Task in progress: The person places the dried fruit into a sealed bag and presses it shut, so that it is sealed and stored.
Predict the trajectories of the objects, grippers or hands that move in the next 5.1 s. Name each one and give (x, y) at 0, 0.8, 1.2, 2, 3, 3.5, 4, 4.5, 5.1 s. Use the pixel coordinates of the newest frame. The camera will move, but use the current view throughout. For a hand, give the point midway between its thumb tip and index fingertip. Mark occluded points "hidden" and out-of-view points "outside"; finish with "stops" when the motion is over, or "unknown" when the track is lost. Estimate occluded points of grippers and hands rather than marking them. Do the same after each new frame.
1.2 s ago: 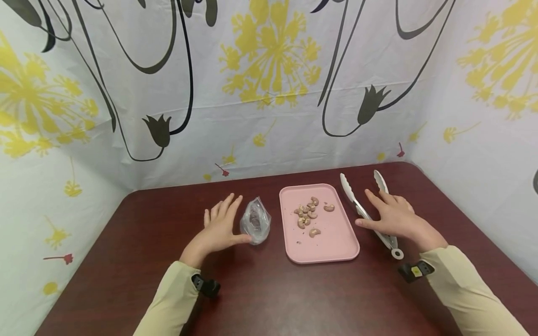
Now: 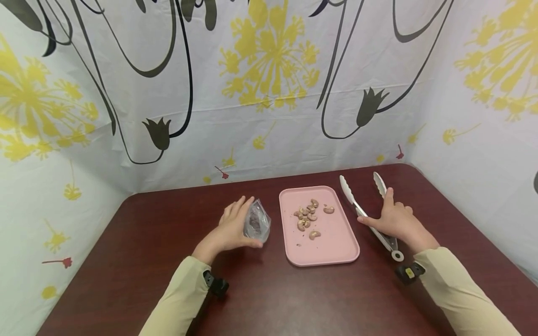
white and steel tongs: (376, 216) (377, 216) (380, 214) (381, 214) (382, 214) (385, 210) (388, 211) stops
right hand: (381, 204) (388, 211) (391, 212) (386, 215) (386, 220) (390, 213) (387, 212) (385, 214) (383, 215)

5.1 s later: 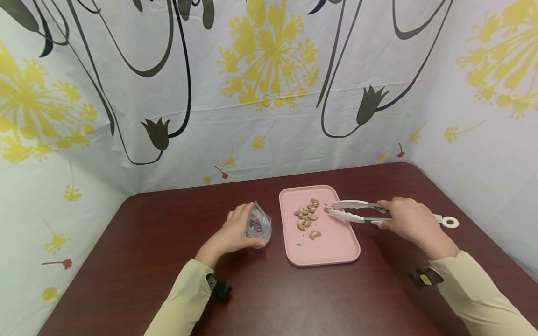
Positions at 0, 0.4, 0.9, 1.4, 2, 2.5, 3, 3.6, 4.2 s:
white and steel tongs: (390, 214) (384, 213) (382, 213) (381, 214) (380, 214) (371, 213) (345, 210) (314, 215) (311, 216)
cashew nut: (328, 210) (324, 212) (323, 212) (322, 212) (319, 211) (309, 209) (282, 208) (259, 221) (256, 226)
right hand: (384, 214) (379, 215) (377, 216) (376, 217) (374, 217) (363, 215) (341, 210) (311, 221) (308, 221)

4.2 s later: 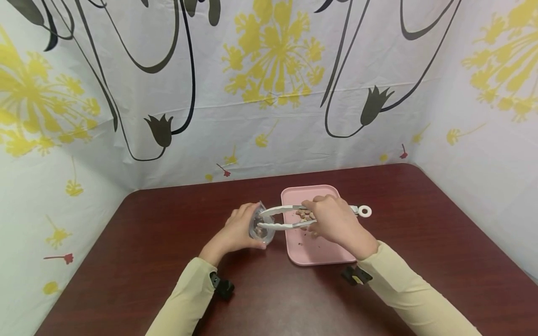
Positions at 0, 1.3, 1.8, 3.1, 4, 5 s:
white and steel tongs: (314, 216) (324, 215) (344, 218) (387, 231) (382, 230) (359, 219)
cashew nut: (317, 234) (317, 234) (317, 234) (317, 234) (314, 233) (292, 218)
right hand: (311, 221) (318, 218) (339, 219) (378, 233) (374, 232) (352, 218)

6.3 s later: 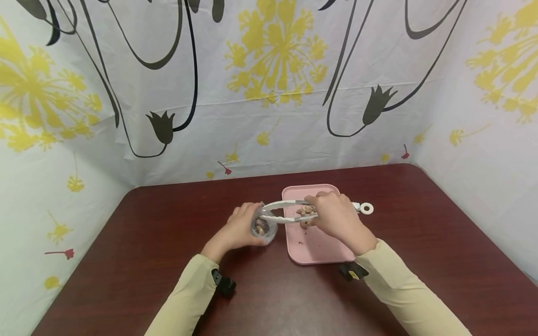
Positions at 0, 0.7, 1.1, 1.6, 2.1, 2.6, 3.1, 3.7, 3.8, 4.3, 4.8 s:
white and steel tongs: (317, 211) (323, 209) (335, 209) (365, 211) (378, 215) (378, 218) (374, 215) (369, 212) (366, 211) (346, 210) (321, 209)
cashew nut: (315, 216) (315, 216) (315, 216) (315, 216) (315, 216) (315, 216) (314, 214) (305, 211) (303, 211) (282, 208) (262, 214)
right hand: (310, 216) (317, 212) (331, 210) (359, 213) (369, 217) (369, 220) (367, 217) (363, 214) (359, 213) (342, 211) (315, 214)

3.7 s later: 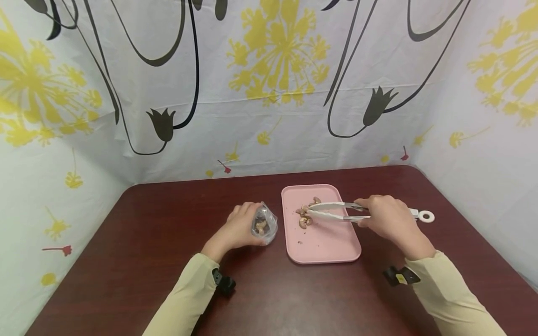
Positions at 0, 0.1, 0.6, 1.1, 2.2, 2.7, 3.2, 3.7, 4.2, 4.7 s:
white and steel tongs: (369, 213) (366, 212) (346, 210) (321, 209) (322, 210) (333, 211) (346, 212) (362, 217) (370, 221) (366, 220)
cashew nut: (305, 211) (302, 211) (282, 208) (262, 213) (263, 229) (263, 229) (263, 229) hidden hidden hidden
right hand: (363, 214) (359, 214) (341, 211) (315, 214) (318, 213) (327, 212) (341, 214) (356, 217) (362, 223) (359, 222)

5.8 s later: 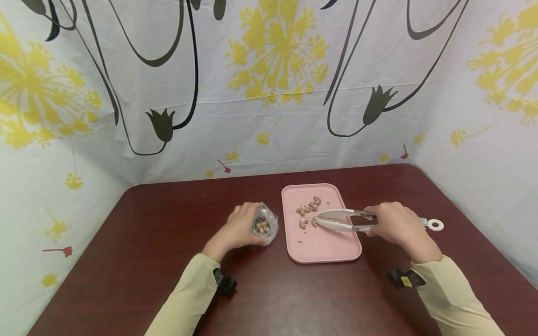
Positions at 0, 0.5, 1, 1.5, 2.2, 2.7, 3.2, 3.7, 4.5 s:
white and steel tongs: (379, 222) (376, 221) (371, 217) (351, 214) (319, 210) (319, 211) (328, 210) (343, 212) (365, 217)
cashew nut: (315, 221) (312, 221) (304, 216) (288, 213) (261, 215) (262, 222) stops
right hand: (371, 223) (369, 222) (362, 219) (345, 214) (314, 214) (315, 214) (323, 213) (338, 215) (356, 220)

